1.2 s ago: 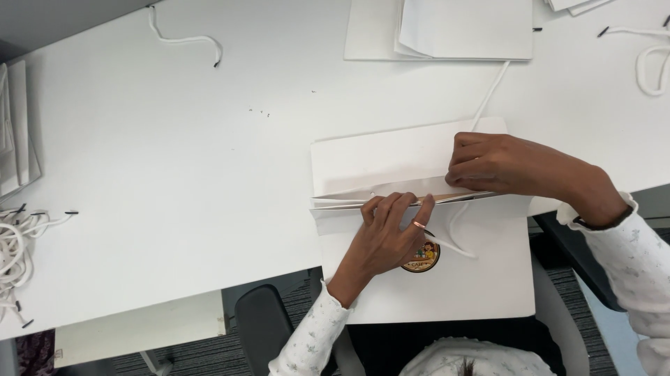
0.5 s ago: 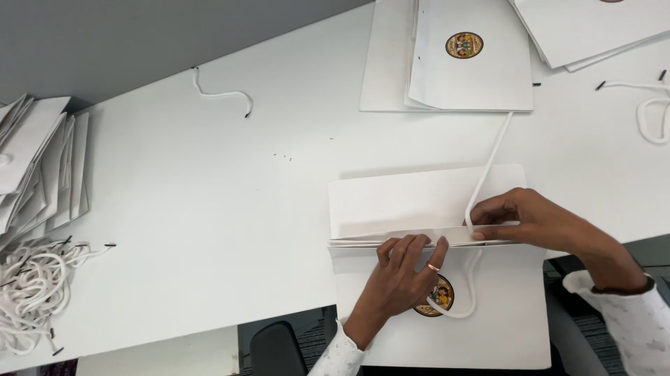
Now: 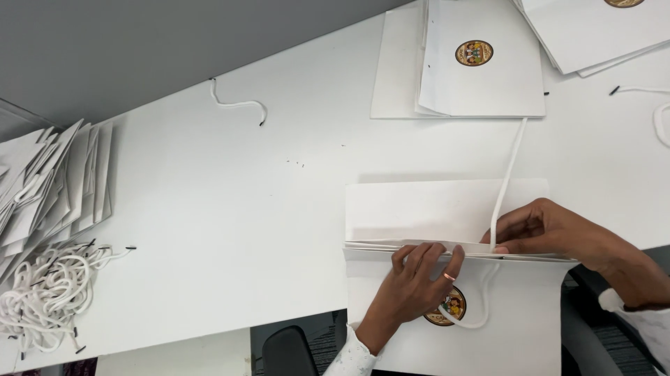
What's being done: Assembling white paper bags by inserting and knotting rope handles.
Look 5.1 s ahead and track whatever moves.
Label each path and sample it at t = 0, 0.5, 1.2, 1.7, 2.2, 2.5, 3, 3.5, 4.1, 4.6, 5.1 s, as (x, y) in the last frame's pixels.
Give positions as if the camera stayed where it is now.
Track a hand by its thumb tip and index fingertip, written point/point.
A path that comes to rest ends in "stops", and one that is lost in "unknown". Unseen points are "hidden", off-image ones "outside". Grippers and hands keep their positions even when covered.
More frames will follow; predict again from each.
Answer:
white paper bag with round logo: (452, 269) (454, 269) (458, 277) (459, 272) (473, 271) (466, 275) (463, 280) (462, 275) (463, 283) stops
white rope handle with black tips: (507, 183) (509, 188) (494, 193) (540, 203) (596, 215) (491, 239) (509, 232) (508, 230) (480, 258) (517, 268) (517, 261)
left hand: (450, 274)/(457, 250) (453, 282)/(458, 259) (447, 277)/(460, 255) (450, 275)/(451, 253) (458, 268)/(440, 251) (436, 266)/(432, 255) (440, 272)/(433, 259) (440, 267)/(433, 258) (414, 268)/(417, 269) (408, 274)/(417, 271) (406, 269)/(413, 277)
right hand: (491, 251)/(496, 250) (499, 247)/(498, 252) (488, 260)/(482, 254) unknown

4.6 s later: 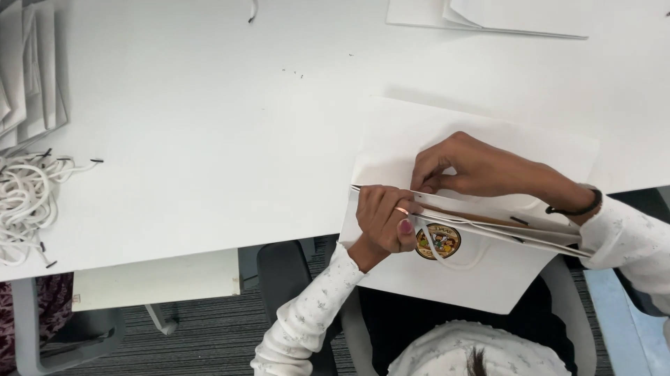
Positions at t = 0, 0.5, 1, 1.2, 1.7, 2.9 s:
white paper bag with round logo: (466, 217) (470, 221) (461, 221) (463, 228) (465, 235) hidden
white rope handle with black tips: (523, 206) (527, 198) (531, 191) (531, 203) (512, 175) hidden
left hand: (405, 210)/(413, 206) (403, 204)/(409, 213) (406, 221)/(408, 220) (411, 218)/(410, 217) (416, 214)/(414, 217) (265, 134)/(291, 151)
right hand: (428, 189)/(416, 191) (436, 198)/(410, 184) (423, 213)/(421, 199) (417, 213)/(425, 199) (478, 185)/(484, 177) outside

